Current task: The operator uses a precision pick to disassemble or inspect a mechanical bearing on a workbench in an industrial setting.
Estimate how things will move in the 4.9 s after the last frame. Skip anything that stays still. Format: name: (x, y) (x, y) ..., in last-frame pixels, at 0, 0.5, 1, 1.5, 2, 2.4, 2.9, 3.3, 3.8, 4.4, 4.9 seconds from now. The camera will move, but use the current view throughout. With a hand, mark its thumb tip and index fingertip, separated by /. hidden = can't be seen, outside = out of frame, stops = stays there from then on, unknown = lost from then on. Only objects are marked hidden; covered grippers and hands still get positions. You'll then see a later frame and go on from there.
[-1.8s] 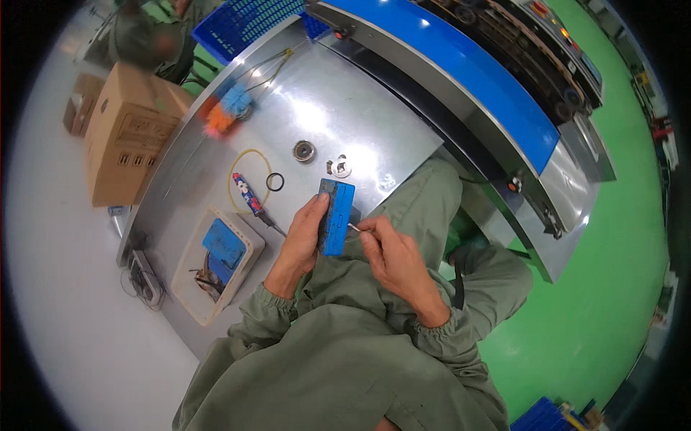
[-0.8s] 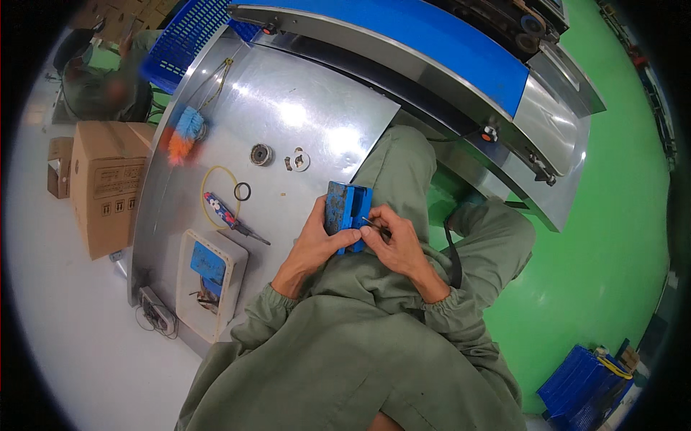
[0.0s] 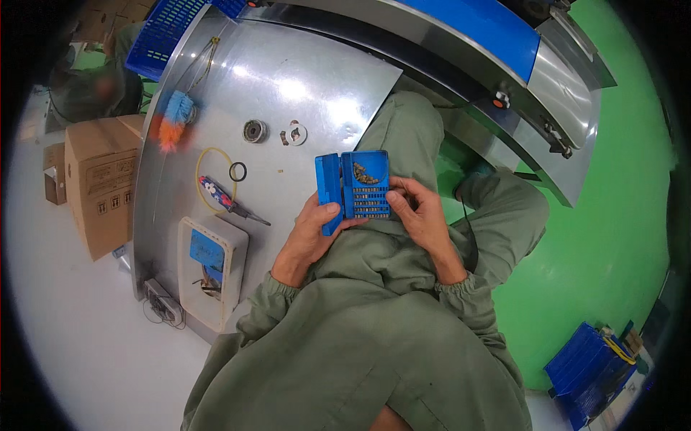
thin metal precision pick: hidden hidden hidden hidden hidden (414, 186) (416, 187) (420, 196) (406, 217) (409, 212) (407, 212)
right hand: (388, 194)/(387, 182) (391, 193)/(392, 180) (394, 196)/(396, 181) (394, 197)/(397, 182) (395, 197)/(397, 183) (394, 197)/(396, 183) (394, 197)/(396, 184) (397, 200)/(400, 190) (395, 219)/(398, 213) stops

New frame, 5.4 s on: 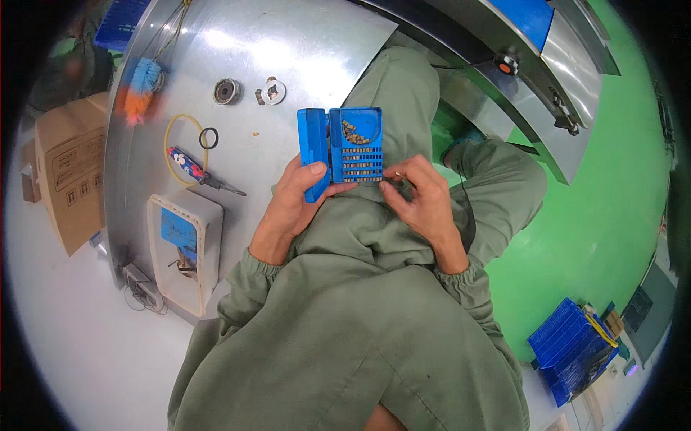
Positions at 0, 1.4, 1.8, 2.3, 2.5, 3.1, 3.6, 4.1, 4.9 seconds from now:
thin metal precision pick: (401, 177) (400, 177) (400, 177) (399, 175) (400, 175) (401, 176) (401, 173) (363, 144) (361, 136)
right hand: (387, 184)/(391, 173) (393, 181)/(392, 172) (393, 181)/(392, 171) (391, 181)/(392, 172) (392, 181)/(392, 172) (394, 181)/(394, 172) (394, 178)/(392, 161) (377, 151)/(361, 136) (369, 143)/(369, 135)

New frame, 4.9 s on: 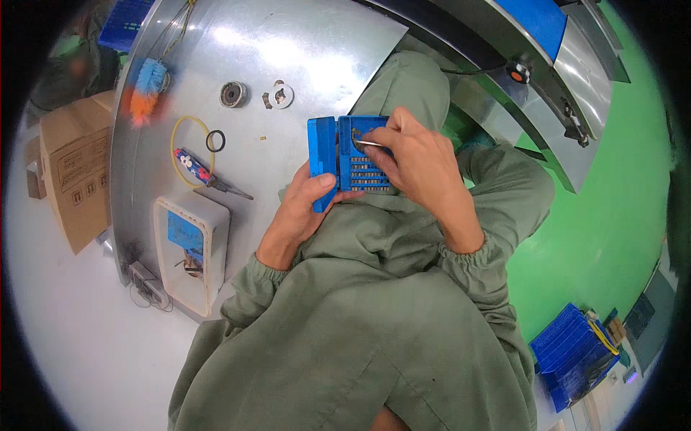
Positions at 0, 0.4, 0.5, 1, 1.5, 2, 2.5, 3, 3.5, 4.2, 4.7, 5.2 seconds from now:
thin metal precision pick: (369, 143) (365, 143) (368, 142) (416, 133) (422, 139) (462, 144) (440, 152) (420, 160) (401, 167) (388, 157) (413, 162) hidden
right hand: (378, 151)/(377, 142) (374, 153)/(377, 145) (374, 153)/(378, 145) (386, 135)/(381, 140) (412, 143)/(395, 156) (424, 154)/(422, 159) (400, 168)/(399, 163) (401, 171)/(398, 161) (393, 170)/(392, 159) (390, 164)/(392, 157) stops

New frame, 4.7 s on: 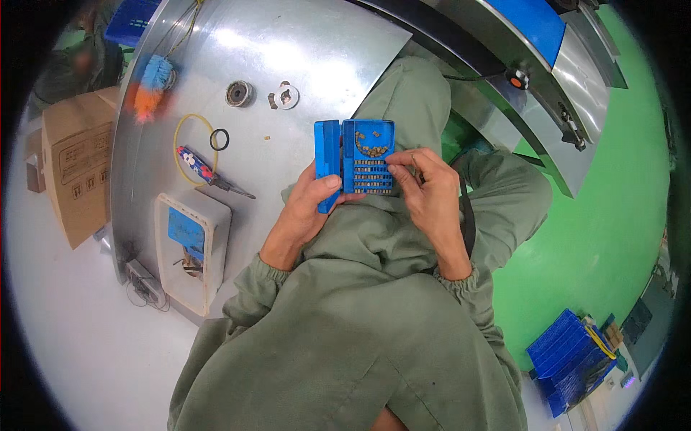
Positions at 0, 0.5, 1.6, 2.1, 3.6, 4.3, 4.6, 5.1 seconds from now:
thin metal precision pick: (415, 164) hidden (367, 134) hidden (448, 161) (428, 169) (412, 153) (405, 155)
right hand: (397, 167)/(395, 158) (392, 166)/(394, 154) (387, 138)/(390, 137) (396, 138)/(394, 142) (414, 161)/(412, 151) (394, 173)/(396, 171) (393, 172)/(402, 169) (398, 172)/(407, 171)

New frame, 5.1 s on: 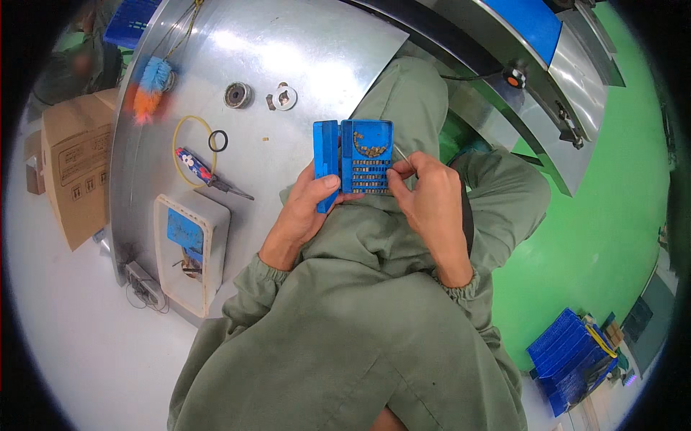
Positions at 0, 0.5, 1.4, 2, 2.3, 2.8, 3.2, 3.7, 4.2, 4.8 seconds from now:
thin metal precision pick: (403, 155) (392, 160) (401, 129) (353, 134) (378, 132) (435, 129) (395, 132) (355, 137) (347, 133) (425, 147)
right hand: (396, 173)/(405, 171) (398, 174)/(407, 171) (397, 165)/(411, 154) (366, 139)/(371, 133) (395, 139)/(390, 136) (416, 139)/(407, 127) (384, 137)/(383, 131) (367, 142)/(368, 134) (368, 138)/(369, 133) (391, 154)/(394, 148)

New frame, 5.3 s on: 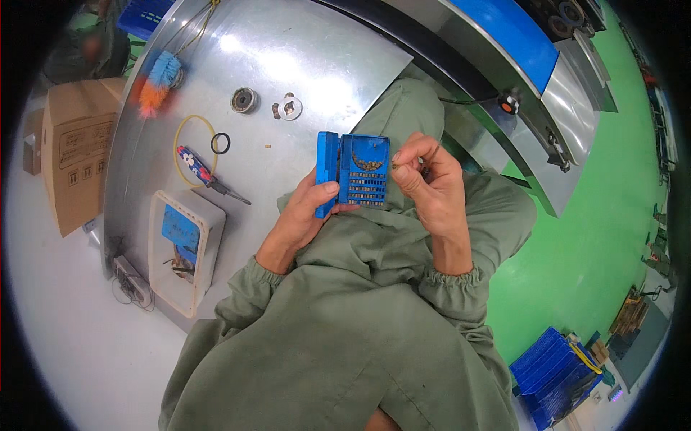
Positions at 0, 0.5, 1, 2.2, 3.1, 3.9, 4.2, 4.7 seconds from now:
blue hinged type case: (353, 171) (355, 171) (367, 167) (256, 187) (251, 198) stops
thin metal precision pick: (421, 164) (421, 152) (422, 167) (413, 180) (404, 179) (394, 142) (410, 123) (501, 160)
round metal bearing wheel: (244, 101) (244, 101) (244, 101) (244, 101) (250, 100) (240, 102) (193, 86) (80, 69)
tiny brass type piece: (394, 166) hidden hidden hidden hidden (335, 145) (273, 118) (179, 88)
left hand: (333, 179)/(352, 163) (340, 179)/(350, 159) (385, 188)/(339, 142) (281, 199)/(239, 180) (232, 115)/(254, 85) (233, 126)/(251, 82) (174, 144)/(211, 46) (83, 160)/outside
right hand: (393, 171)/(396, 164) (400, 152)/(400, 148) (410, 160)/(408, 160) (387, 175)/(382, 166) (369, 185)/(372, 179) (344, 154)/(345, 146) (284, 135)/(289, 104) (199, 124)/outside

